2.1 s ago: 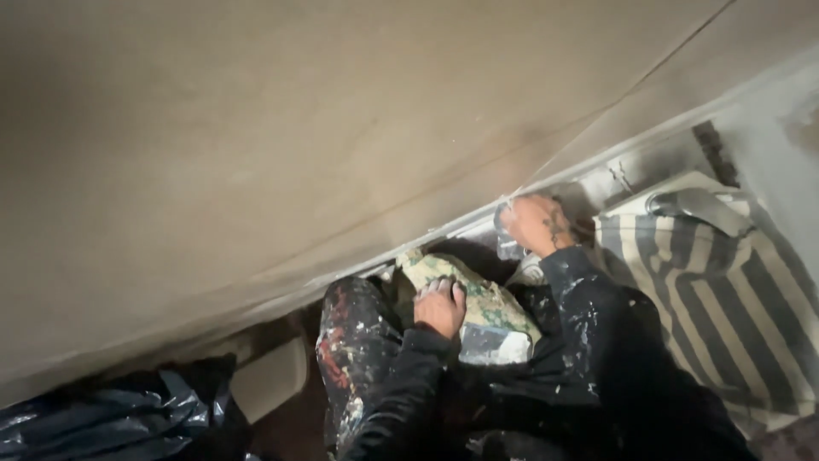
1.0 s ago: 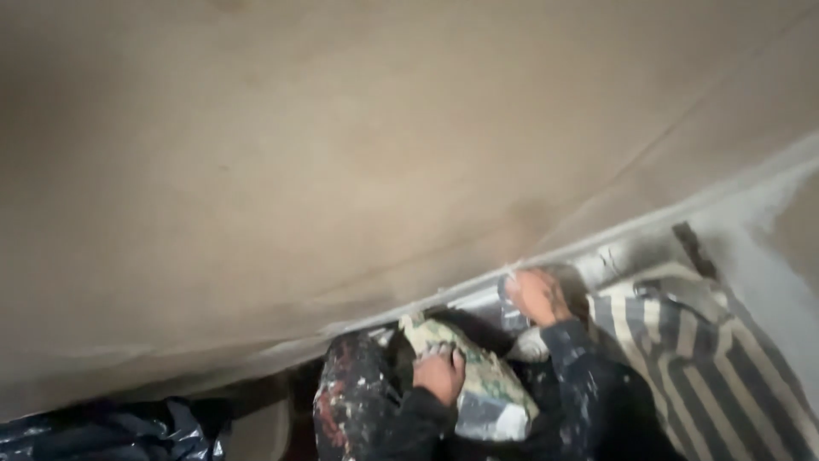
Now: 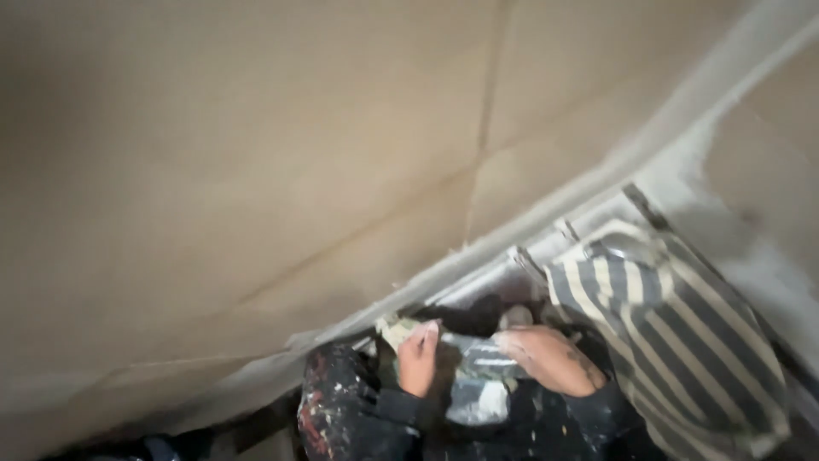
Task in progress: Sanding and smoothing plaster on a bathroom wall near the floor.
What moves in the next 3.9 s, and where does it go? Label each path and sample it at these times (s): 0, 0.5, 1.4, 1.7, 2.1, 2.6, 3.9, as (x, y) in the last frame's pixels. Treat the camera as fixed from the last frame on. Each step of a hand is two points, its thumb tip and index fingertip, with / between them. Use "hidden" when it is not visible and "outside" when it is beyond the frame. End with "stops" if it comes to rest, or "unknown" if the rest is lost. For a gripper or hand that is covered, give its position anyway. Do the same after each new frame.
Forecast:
small worn gray sandpaper piece: (481, 355) (479, 396) (470, 276) (469, 282) (464, 286) (462, 281) (461, 310)
left hand: (433, 332)/(436, 326) (468, 401)/(471, 393) (457, 283)/(469, 281) (462, 285)/(469, 279) (456, 284)/(468, 282) (455, 288)/(465, 290) (451, 311)/(454, 315)
right hand: (505, 351)/(497, 341) (513, 417)/(487, 362) (458, 279)/(470, 278) (457, 282)/(472, 281) (454, 283)/(467, 283) (456, 279)/(469, 283) (458, 300)/(468, 295)

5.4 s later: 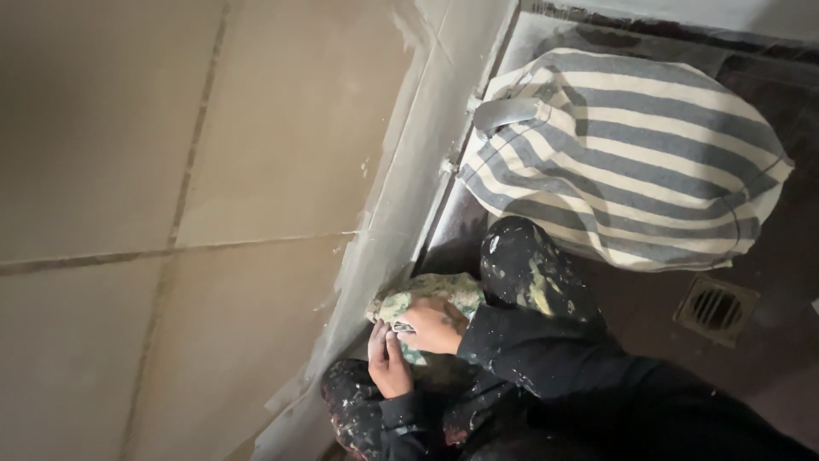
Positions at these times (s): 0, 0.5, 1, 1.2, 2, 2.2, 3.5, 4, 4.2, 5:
small worn gray sandpaper piece: (402, 330) (417, 355) (413, 348) (411, 346) (405, 334) (392, 348) (376, 388) (428, 390) (426, 386) (311, 450)
large folded gray sandpaper sheet with blue back: (478, 350) (478, 350) (478, 350) (478, 350) hidden hidden (446, 356) (422, 323) (423, 322) (408, 390)
left hand: (391, 335)/(387, 323) (409, 296)/(409, 277) (426, 271)/(416, 259) (429, 256)/(427, 241) (363, 332)/(379, 325) (367, 355)/(374, 343) (360, 384)/(360, 376) (420, 367)/(420, 357) (421, 367)/(419, 358) (389, 416)/(356, 376)
right hand: (398, 331)/(404, 326) (419, 354)/(426, 351) (436, 363)/(442, 359) (447, 386)/(453, 382) (395, 336)/(407, 330) (377, 336)/(369, 314) (449, 336)/(444, 326) (439, 312)/(441, 311) (441, 307)/(430, 307) (419, 355)/(404, 333)

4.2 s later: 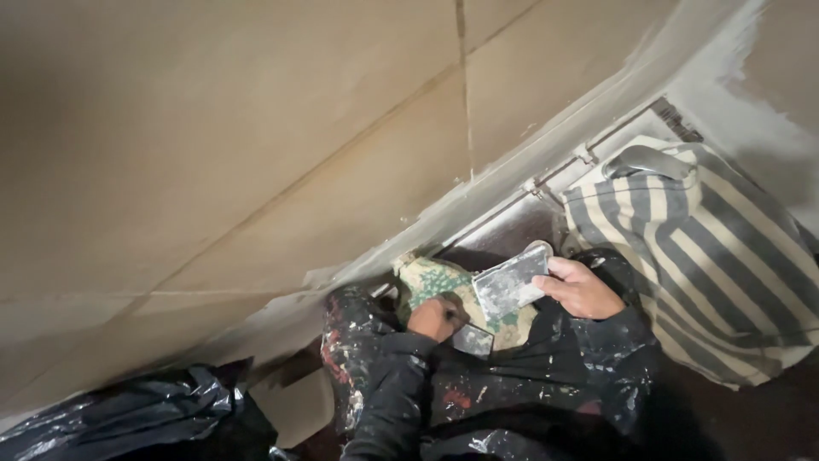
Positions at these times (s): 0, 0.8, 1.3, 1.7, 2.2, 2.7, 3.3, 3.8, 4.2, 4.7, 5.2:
small worn gray sandpaper piece: (471, 338) (456, 315) stops
large folded gray sandpaper sheet with blue back: (513, 282) (495, 325) (488, 336) (507, 323) (512, 307) (494, 309) (488, 312) (550, 359) (531, 359) (521, 351) (515, 371)
left hand: (460, 323)/(459, 315) (486, 333)/(472, 285) (469, 305)/(457, 279) (476, 312)/(467, 285) (485, 315)/(463, 279) (475, 330)/(470, 303) (397, 323)/(432, 293) (478, 340)/(472, 311) (515, 349)/(518, 336) (503, 352)/(495, 329) (495, 366)/(500, 362)
right hand: (536, 279)/(523, 274) (503, 305)/(488, 282) (527, 292)/(498, 290) (570, 281)/(539, 257) (546, 307)/(525, 291) (540, 313)/(524, 295) (566, 306)/(549, 291) (601, 346)/(599, 325) (576, 352)/(585, 343) (576, 335)/(567, 327) (546, 362)/(537, 311)

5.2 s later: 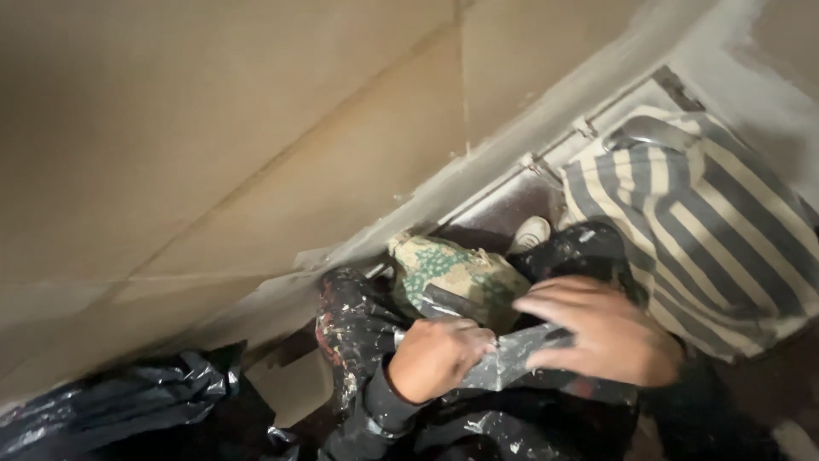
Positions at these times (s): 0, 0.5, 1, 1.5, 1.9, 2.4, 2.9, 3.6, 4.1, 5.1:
large folded gray sandpaper sheet with blue back: (502, 359) (492, 401) (459, 293) (447, 305) (440, 314) stops
torn gray sandpaper piece: hidden (588, 408) (672, 304) (514, 276) (490, 282) (483, 291) (464, 221) (472, 211) (467, 208) (458, 222)
left hand: (481, 353)/(487, 349) (505, 344)/(510, 343) (462, 263)/(463, 261) (473, 282)/(467, 261) (469, 308)/(472, 288) (451, 267)/(451, 266) (454, 211)/(450, 217) (465, 214)/(465, 207) (467, 218)/(466, 215) (461, 222)/(467, 226)
right hand: (532, 349)/(524, 299) (559, 384)/(579, 367) (682, 290)/(694, 297) (534, 298)/(528, 276) (511, 281)/(509, 264) (500, 264)/(497, 262) (485, 202)/(493, 205) (487, 200)/(486, 211) (475, 209)/(472, 208) (457, 226)/(454, 224)

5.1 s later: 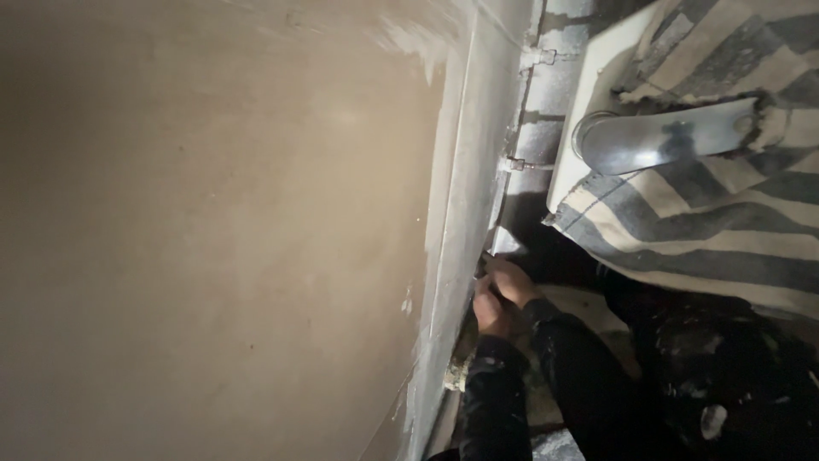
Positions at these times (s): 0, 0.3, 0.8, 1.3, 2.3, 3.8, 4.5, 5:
torn gray sandpaper piece: (482, 266) (481, 268) (477, 274) (470, 270) (458, 276) (456, 327) (472, 307) (463, 276)
left hand: (484, 275)/(495, 268) (483, 278)/(492, 278) (479, 283)/(488, 276) (475, 282)/(481, 274) (462, 281)/(479, 269) (434, 348)/(430, 332) (464, 312)/(465, 313) (459, 293)/(477, 273)
right hand: (486, 266)/(481, 261) (485, 270)/(480, 264) (482, 274)/(478, 269) (476, 269)/(472, 266) (462, 265)/(462, 266) (457, 283)/(455, 280) (469, 273)/(470, 258) (472, 270)/(469, 250)

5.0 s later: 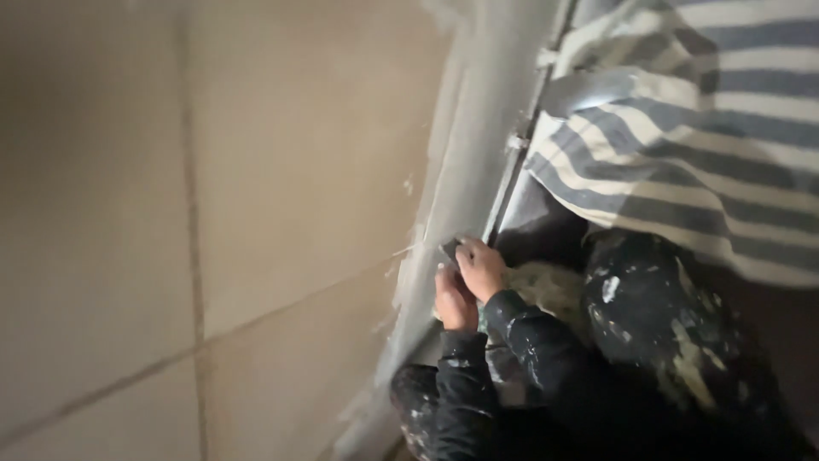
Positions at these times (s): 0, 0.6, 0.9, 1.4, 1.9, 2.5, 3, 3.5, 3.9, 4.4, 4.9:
torn gray sandpaper piece: (450, 254) (447, 246) (441, 270) (451, 269) (445, 264) (449, 253) (445, 254) (454, 253) stops
left hand: (444, 267)/(462, 255) (468, 261)/(460, 241) (459, 302)/(451, 284) (372, 457)/(364, 447) (373, 451)/(370, 445) (377, 449)/(376, 445) (370, 449)/(369, 446) (370, 456)/(370, 452) (374, 453)/(373, 449) (377, 449)/(378, 446) (376, 446)/(376, 443)
right hand: (458, 248)/(460, 234) (439, 260)/(443, 244) (439, 254)/(452, 248) (432, 248)/(444, 241) (425, 249)/(436, 241) (435, 243)/(444, 235) (432, 243)/(439, 234) (438, 238)/(446, 229) (439, 238)/(447, 232) (440, 242)/(443, 232) (440, 240)/(449, 234)

